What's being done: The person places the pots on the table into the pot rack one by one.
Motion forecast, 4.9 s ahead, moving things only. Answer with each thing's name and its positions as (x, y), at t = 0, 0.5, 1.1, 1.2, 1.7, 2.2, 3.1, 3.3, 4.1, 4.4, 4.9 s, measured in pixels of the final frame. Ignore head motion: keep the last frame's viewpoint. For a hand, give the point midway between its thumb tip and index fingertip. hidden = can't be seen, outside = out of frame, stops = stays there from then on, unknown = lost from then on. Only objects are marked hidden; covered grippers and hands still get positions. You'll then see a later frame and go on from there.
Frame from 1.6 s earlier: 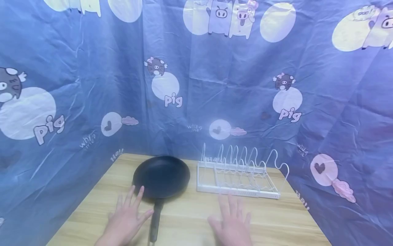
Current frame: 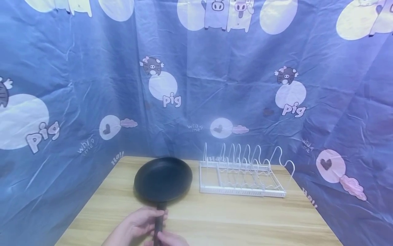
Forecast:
black frying pan: (163, 182) (164, 181) (165, 181) (165, 181) (168, 174) (173, 163) (189, 151) (194, 149) (220, 143) (223, 148) (220, 153)
left hand: (168, 217) (171, 215) (172, 212) (173, 211) (175, 210) (182, 210) (193, 204) (197, 203) (217, 200) (221, 203) (220, 203)
right hand: (153, 239) (159, 233) (160, 232) (161, 231) (165, 234) (166, 239) (180, 235) (183, 231) (201, 222) (204, 224) (203, 225)

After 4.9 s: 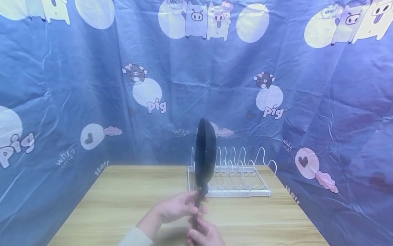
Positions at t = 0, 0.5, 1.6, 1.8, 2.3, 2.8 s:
black frying pan: (205, 155) (203, 162) stops

